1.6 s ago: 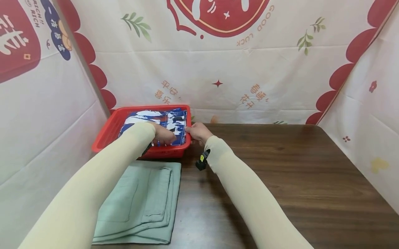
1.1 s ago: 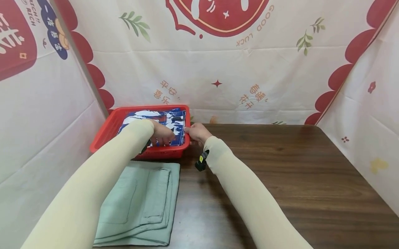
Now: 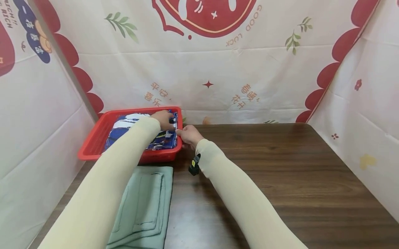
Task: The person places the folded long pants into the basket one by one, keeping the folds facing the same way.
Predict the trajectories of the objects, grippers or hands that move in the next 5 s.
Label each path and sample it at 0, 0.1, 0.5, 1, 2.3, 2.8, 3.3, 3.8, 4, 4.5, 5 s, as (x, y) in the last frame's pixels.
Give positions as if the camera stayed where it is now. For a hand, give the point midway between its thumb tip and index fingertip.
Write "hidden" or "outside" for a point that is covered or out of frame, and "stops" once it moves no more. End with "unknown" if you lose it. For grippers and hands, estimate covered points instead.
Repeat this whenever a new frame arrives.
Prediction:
left hand: (180, 123) (182, 125) (181, 129) (181, 132) (147, 129) (141, 131) (140, 144) (136, 142) stops

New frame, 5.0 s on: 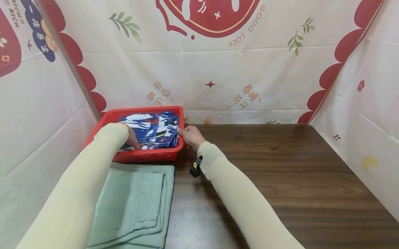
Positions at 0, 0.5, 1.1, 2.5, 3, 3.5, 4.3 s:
left hand: (139, 142) (154, 130) (139, 132) unknown
right hand: (186, 133) (186, 133) (190, 136) (179, 172) (170, 179) (166, 180) (165, 179)

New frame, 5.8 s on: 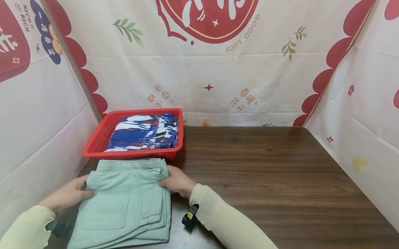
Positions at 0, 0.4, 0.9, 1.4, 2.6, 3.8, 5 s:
folded light green pants: (125, 201) (126, 198) (125, 196) (124, 195) (126, 179) (133, 174) (135, 180)
left hand: (107, 185) (104, 182) (102, 180) (101, 179) (97, 165) (108, 166) (108, 172)
right hand: (162, 178) (163, 174) (164, 171) (163, 171) (168, 157) (170, 160) (173, 161)

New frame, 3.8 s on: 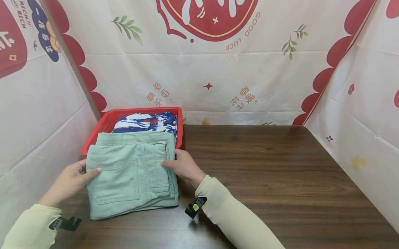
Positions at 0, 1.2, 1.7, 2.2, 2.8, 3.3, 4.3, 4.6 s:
folded light green pants: (132, 173) (134, 179) (133, 171) (133, 161) (132, 149) (131, 142) (133, 125) (132, 122)
left hand: (107, 165) (107, 171) (103, 165) (102, 155) (100, 142) (98, 134) (101, 117) (101, 114)
right hand: (169, 159) (172, 160) (173, 155) (174, 146) (174, 136) (174, 128) (175, 113) (174, 111)

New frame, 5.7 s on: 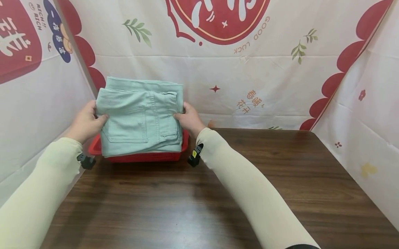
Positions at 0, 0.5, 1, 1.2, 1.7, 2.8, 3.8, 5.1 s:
folded light green pants: (142, 117) (144, 118) (145, 123) (145, 124) (146, 128) (149, 129) (150, 129) (146, 128)
left hand: (112, 111) (116, 111) (121, 111) (123, 112) (128, 115) (142, 146) (146, 146) (181, 148)
right hand: (180, 109) (181, 110) (182, 111) (182, 112) (177, 117) (190, 133) stops

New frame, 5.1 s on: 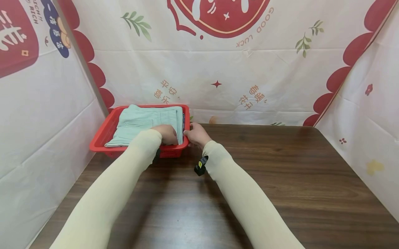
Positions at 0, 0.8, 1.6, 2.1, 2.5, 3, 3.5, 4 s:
left hand: (182, 144) (182, 142) (137, 143) (142, 142) (141, 143) (154, 138) (163, 141) (178, 141)

